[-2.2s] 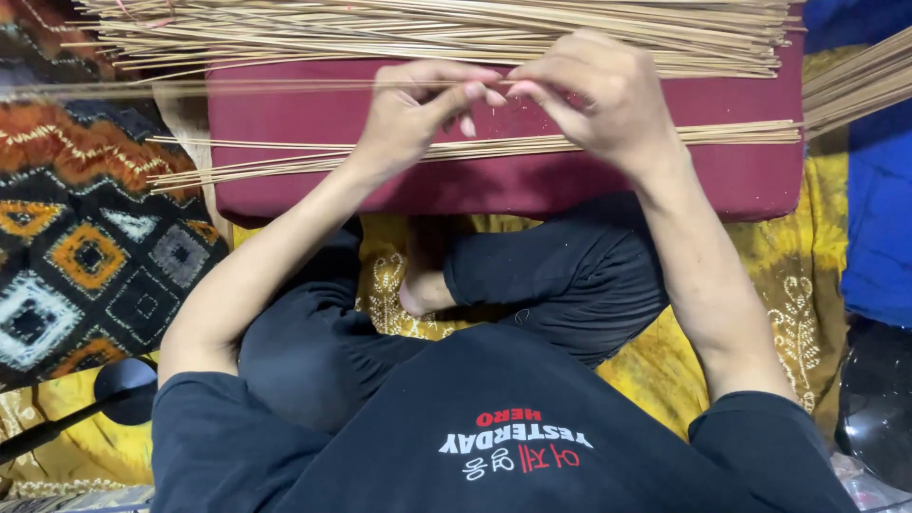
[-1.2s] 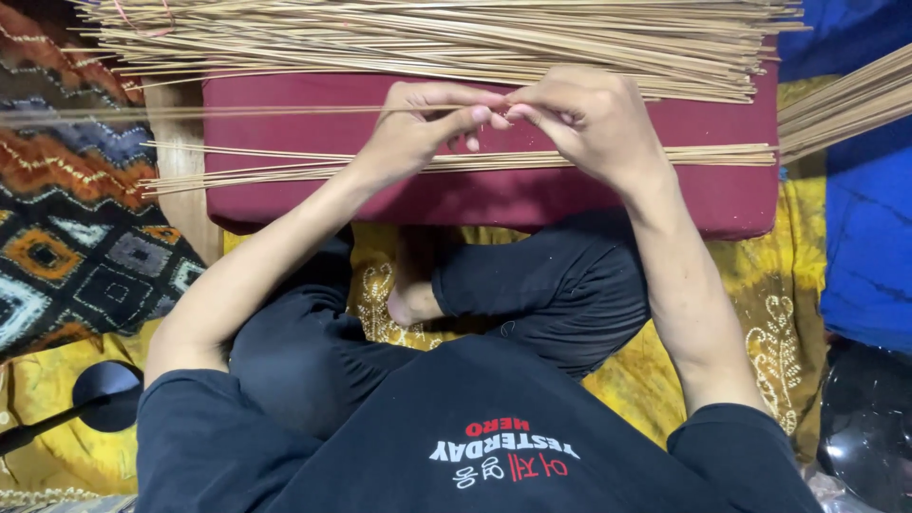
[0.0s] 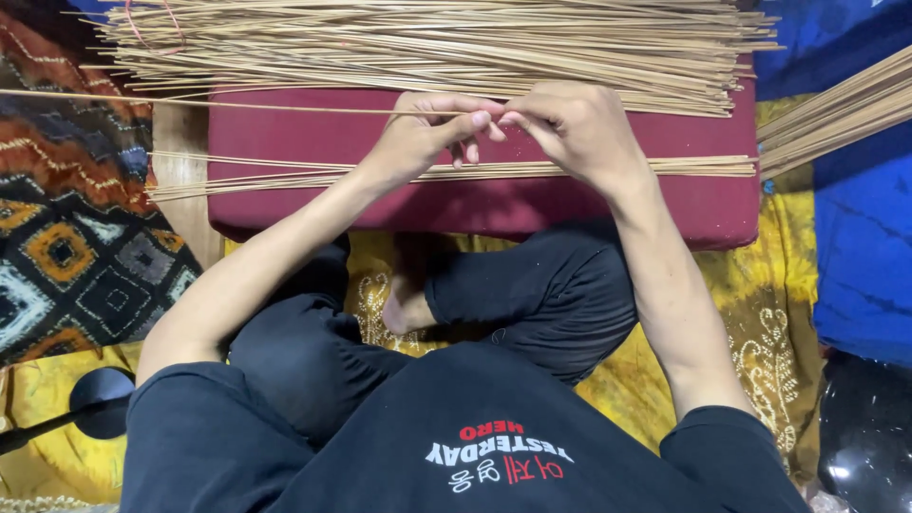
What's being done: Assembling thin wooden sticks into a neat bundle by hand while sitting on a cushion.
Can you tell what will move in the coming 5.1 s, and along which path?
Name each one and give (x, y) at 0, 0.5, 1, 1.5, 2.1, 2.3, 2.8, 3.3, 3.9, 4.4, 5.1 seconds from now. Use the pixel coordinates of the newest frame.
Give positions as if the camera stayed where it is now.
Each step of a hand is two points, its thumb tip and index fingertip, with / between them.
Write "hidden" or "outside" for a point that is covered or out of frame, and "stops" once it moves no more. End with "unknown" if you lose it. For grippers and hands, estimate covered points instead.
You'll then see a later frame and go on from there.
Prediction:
small bundle of wooden sticks: (456, 172) (456, 172) (456, 172) (456, 172) (456, 172) (452, 173) (456, 175) (459, 150) (456, 143) (445, 152) (443, 149)
thin wooden stick: (292, 108) (306, 111) (320, 77) (370, 67) (370, 155) hidden hidden hidden hidden hidden hidden
left hand: (485, 120)/(500, 111) (480, 106)/(489, 103) (483, 111)/(505, 136) (420, 69)/(445, 64) (455, 155)/(458, 156) (462, 164)/(466, 166) (457, 175)/(460, 171) (487, 155)/(473, 148) (475, 150)/(469, 143) (488, 159)/(480, 148) (509, 162)/(485, 153)
right hand: (506, 118)/(504, 114) (536, 97)/(530, 100) (541, 97)/(531, 92) (578, 82)/(570, 80) (563, 166)/(568, 164) (570, 179)/(578, 164) (560, 184)/(557, 175) (551, 151)/(550, 143) (629, 102)/(653, 64) (754, 126)/(736, 94) (762, 144)/(721, 102)

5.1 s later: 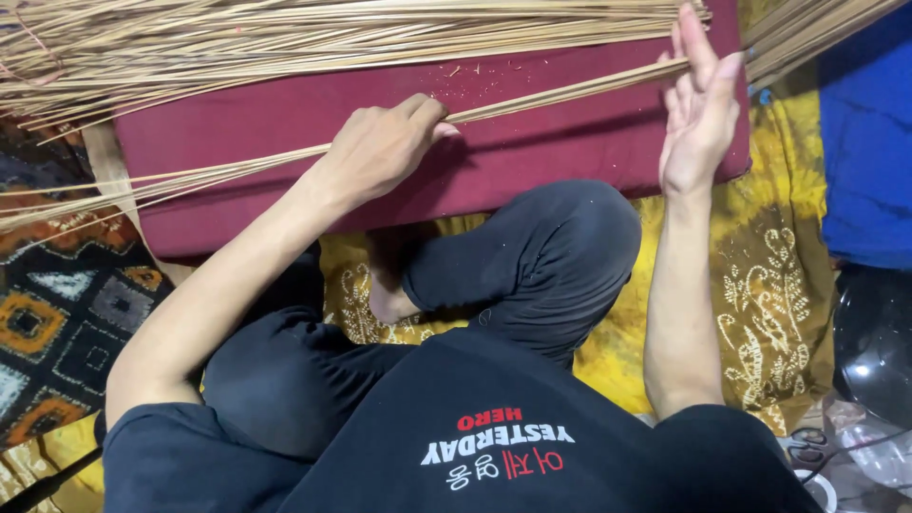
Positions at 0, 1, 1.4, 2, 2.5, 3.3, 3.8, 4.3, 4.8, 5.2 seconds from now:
small bundle of wooden sticks: (363, 140) (335, 148) (342, 157) (339, 150) (313, 155) (339, 159) (364, 150) (391, 158) (377, 157) (386, 152)
left hand: (452, 132)/(425, 125) (449, 136)/(415, 124) (461, 145)/(446, 138) (410, 139)/(418, 128) (406, 148)/(428, 132) (407, 154)/(419, 135) (393, 150)/(403, 143) (393, 159)/(399, 157) (392, 155)/(400, 151) (409, 156)/(404, 121)
right hand: (738, 65)/(688, 14) (677, 70)/(655, 17) (499, 147)/(484, 108) (461, 130)/(444, 116) (461, 147)/(447, 128) (458, 141)/(448, 141) (474, 143)/(464, 137) (481, 140)/(482, 144) (487, 146)/(489, 144) (477, 146)/(478, 124)

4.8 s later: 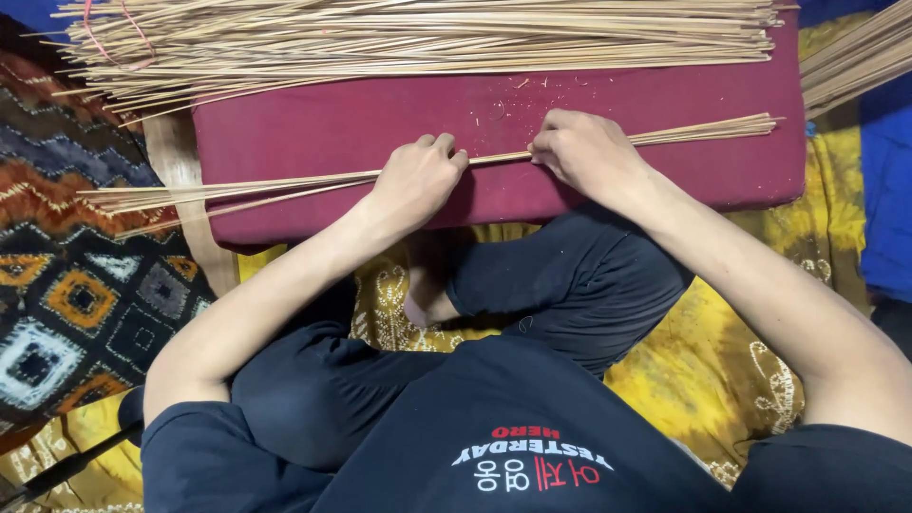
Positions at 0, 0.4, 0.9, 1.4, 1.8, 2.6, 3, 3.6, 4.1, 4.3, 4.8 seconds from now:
thin wooden stick: hidden hidden hidden (432, 28) (416, 55) (402, 118) (361, 120) (338, 125) (336, 126) (357, 129) (338, 128)
left hand: (447, 165)/(454, 161) (464, 166)/(463, 133) (434, 28)/(435, 32) (431, 17)/(457, 11) (470, 52)/(478, 45) (469, 106)/(473, 109) (462, 96)/(467, 100) (458, 103)/(463, 105) (452, 99)/(455, 101) (476, 110)/(484, 106) (473, 105)/(473, 106)
right hand: (538, 162)/(540, 161) (531, 162)/(533, 141) (527, 30)/(526, 29) (554, 18)/(555, 15) (550, 41)/(555, 32) (519, 90)/(513, 94) (546, 95)/(545, 101) (577, 85)/(537, 55) (539, 84)/(531, 73) (502, 115)/(492, 100) (542, 92)/(531, 85)

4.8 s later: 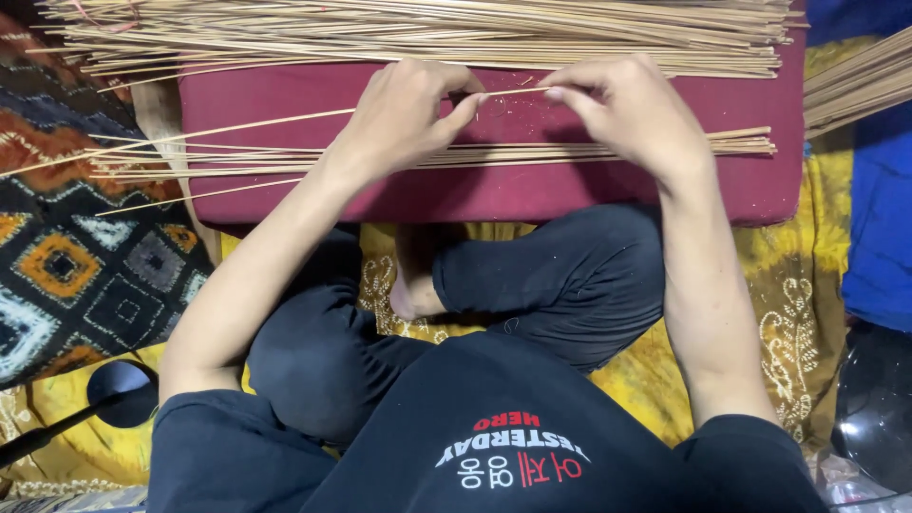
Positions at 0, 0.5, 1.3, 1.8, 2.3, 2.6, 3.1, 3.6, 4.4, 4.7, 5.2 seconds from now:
thin wooden stick: (335, 113) (332, 121) (317, 110) (322, 120) (322, 116) (322, 127) (320, 128) (321, 126) (323, 131) stops
left hand: (478, 100)/(477, 101) (481, 99)/(475, 110) (487, 101)/(488, 103) (497, 110)/(462, 110) (505, 109)/(449, 135) (504, 109)/(491, 121) (488, 116)/(497, 119) (495, 113)/(478, 132) (496, 105)/(498, 107) (500, 102)/(504, 113) (499, 109)/(508, 109)
right hand: (549, 93)/(539, 84) (557, 87)/(551, 81) (515, 103)/(513, 97) (525, 108)/(520, 105) (520, 116)/(508, 114) (531, 106)/(524, 103) (523, 114)/(510, 111) (533, 117)/(520, 118) (529, 100)/(520, 101) (530, 99)/(519, 100) (526, 106)/(513, 105)

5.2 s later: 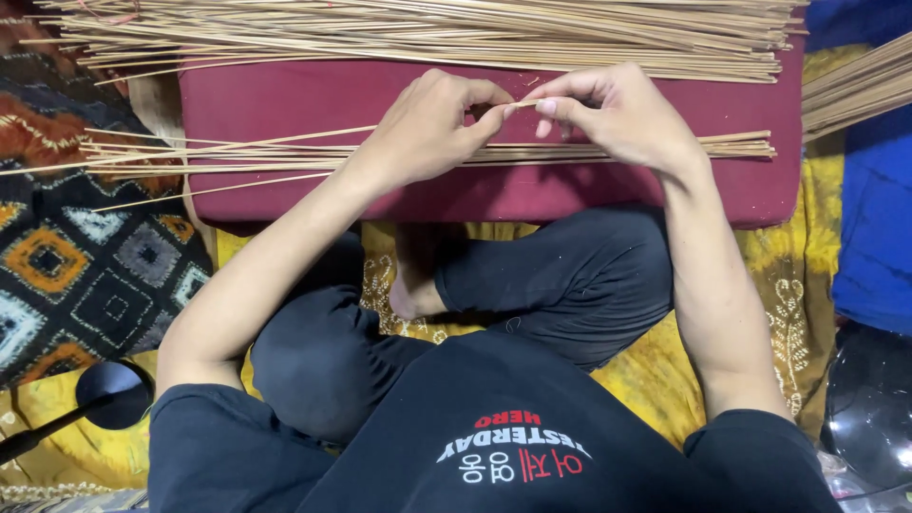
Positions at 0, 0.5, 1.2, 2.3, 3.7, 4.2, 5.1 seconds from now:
left hand: (511, 108)/(517, 108) (502, 109)/(509, 117) (504, 103)/(510, 120) (505, 101)/(512, 113) (519, 95)/(511, 102) (512, 83)/(504, 104) (509, 73)/(496, 115)
right hand: (536, 106)/(522, 105) (537, 104)/(521, 108) (532, 100)/(519, 100) (537, 98)/(523, 84) (531, 104)/(519, 98) (528, 103)/(519, 96) (527, 110)/(532, 107)

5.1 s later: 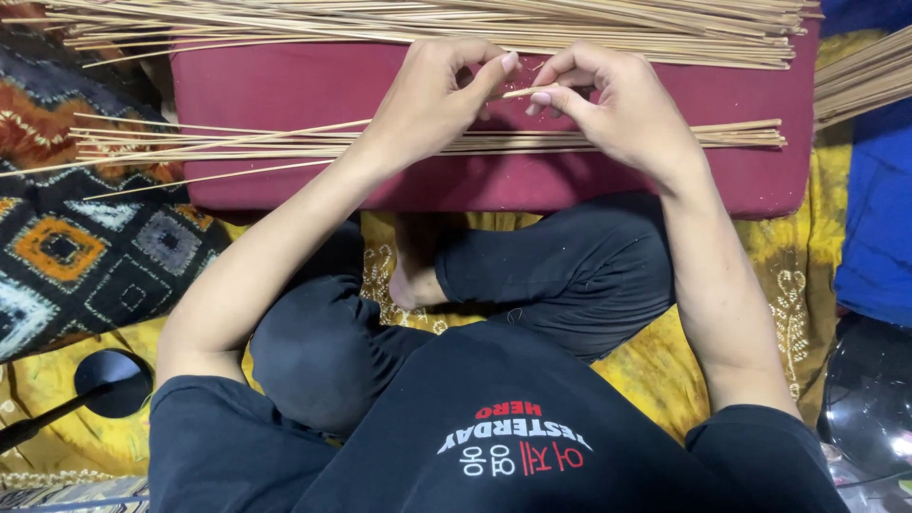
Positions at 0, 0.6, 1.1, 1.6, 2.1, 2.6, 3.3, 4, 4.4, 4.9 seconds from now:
thin wooden stick: (328, 128) (328, 126) (327, 128) (328, 126) (326, 109) (321, 98) (349, 116) (388, 88) (416, 88) (472, 93)
left hand: (514, 56)/(500, 100) (522, 75)/(507, 82) (512, 99)/(521, 110) (505, 101)/(522, 108) (475, 88)/(496, 80) (480, 82)/(483, 90) (488, 108)/(498, 109) (465, 87)/(467, 100) (454, 88)/(469, 100) (455, 96)/(470, 107)
right hand: (532, 96)/(537, 92) (533, 98)/(535, 94) (530, 96)/(534, 95) (532, 95)/(532, 92) (564, 68)/(564, 69) (590, 67)/(563, 64) (521, 102)/(519, 98) (552, 88)/(544, 96) (545, 89)/(538, 92) (540, 93)/(536, 105)

